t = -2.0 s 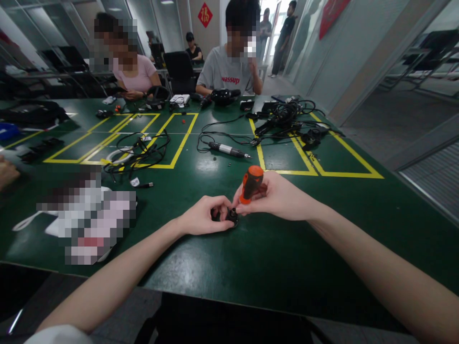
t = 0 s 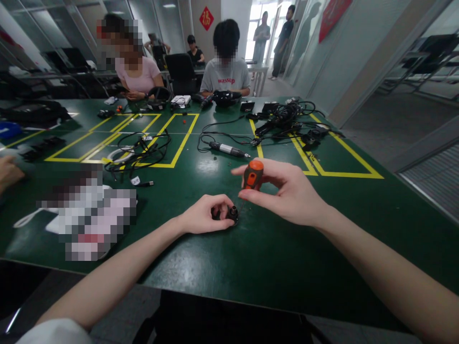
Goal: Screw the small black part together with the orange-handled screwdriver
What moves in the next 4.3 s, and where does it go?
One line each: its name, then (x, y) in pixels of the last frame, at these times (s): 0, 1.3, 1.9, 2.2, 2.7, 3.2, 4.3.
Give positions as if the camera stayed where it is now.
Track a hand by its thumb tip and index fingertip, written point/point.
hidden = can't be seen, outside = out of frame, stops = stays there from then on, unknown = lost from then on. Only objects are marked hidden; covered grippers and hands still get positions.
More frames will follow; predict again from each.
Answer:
orange and black screwdriver: (251, 180) (261, 186) (268, 190) (266, 191) (269, 187) (270, 179) (273, 183)
right hand: (253, 195)/(250, 177) (281, 171)/(273, 183) (279, 179)/(279, 198) (284, 179)/(275, 191) (285, 176)/(279, 191) (283, 165)/(285, 191) (278, 163)/(283, 193)

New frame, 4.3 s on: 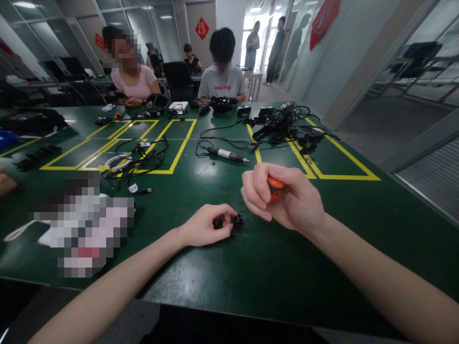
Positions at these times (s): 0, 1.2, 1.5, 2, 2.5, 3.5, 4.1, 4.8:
orange and black screwdriver: (273, 190) (276, 196) (272, 198) (271, 197) (271, 195) (270, 189) (269, 185) (265, 195)
left hand: (246, 227)/(253, 224) (246, 227)/(250, 225) (246, 227)/(249, 227) (246, 227)/(250, 226) (245, 227)/(251, 226) (249, 234)/(250, 226) (255, 235)/(251, 221) (254, 234)/(252, 222)
right hand: (277, 170)/(284, 200) (282, 175)/(288, 214) (291, 186)/(284, 195) (288, 185)/(283, 199) (289, 179)/(280, 193) (284, 167)/(280, 197) (284, 167)/(279, 197) (280, 178)/(277, 199)

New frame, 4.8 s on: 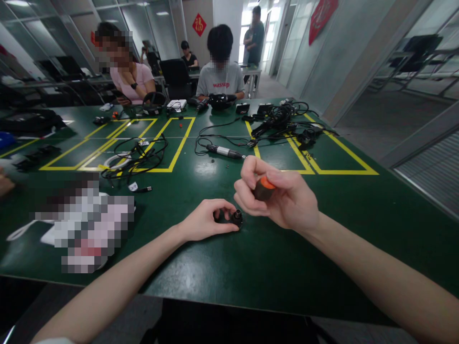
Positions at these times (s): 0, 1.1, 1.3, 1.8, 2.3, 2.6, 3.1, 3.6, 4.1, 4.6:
right hand: (277, 173)/(275, 194) (247, 198)/(261, 193) (249, 193)/(261, 196) (258, 200)/(263, 197) (251, 206)/(267, 204) (259, 209)/(264, 205) (261, 211)/(261, 206) (262, 215)/(262, 208) stops

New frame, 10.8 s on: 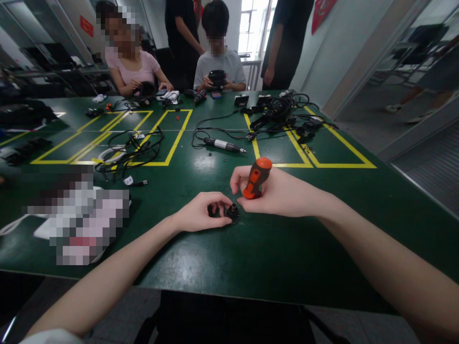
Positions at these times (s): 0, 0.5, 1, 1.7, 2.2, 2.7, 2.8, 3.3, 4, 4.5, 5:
orange and black screwdriver: (255, 181) (250, 178) (255, 176) (257, 182) (256, 182) (255, 179) (256, 180) (257, 176) (250, 177) (243, 174) (257, 181)
left hand: (246, 222)/(248, 211) (247, 222)/(246, 214) (247, 222)/(247, 211) (247, 222)/(247, 212) (247, 222)/(247, 212) (247, 223)/(248, 211) (247, 222)/(248, 211) (247, 222)/(248, 212) (241, 212)/(248, 212) (243, 213)/(248, 213) (247, 225)/(248, 213)
right hand: (258, 207)/(252, 200) (252, 205)/(260, 206) (252, 199)/(271, 201) (259, 208)/(271, 206) (259, 209)/(266, 208) (258, 210)/(262, 209) (257, 211)/(260, 210) (256, 214)/(259, 202) (257, 213)/(254, 201) (257, 208)/(252, 207) (259, 214)/(256, 207)

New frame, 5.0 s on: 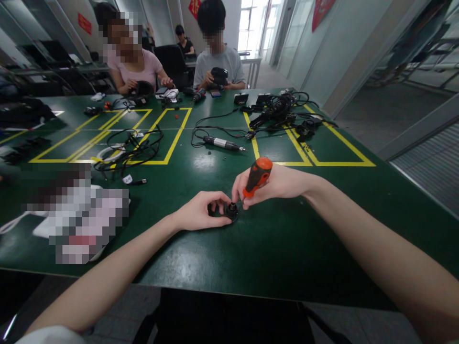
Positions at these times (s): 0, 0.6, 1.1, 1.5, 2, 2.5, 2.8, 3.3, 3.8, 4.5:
orange and black screwdriver: (256, 180) (252, 168) (258, 175) (246, 178) (254, 175) (254, 178) (250, 174) (251, 172) (258, 184) (254, 180)
right hand: (259, 212)/(255, 205) (255, 204)/(252, 196) (257, 209)/(261, 200) (255, 209)/(250, 199) (254, 212)/(256, 202) (259, 211)/(257, 198) (259, 209)/(255, 199) (255, 209)/(255, 198) (259, 213)/(258, 205) (256, 212)/(256, 202)

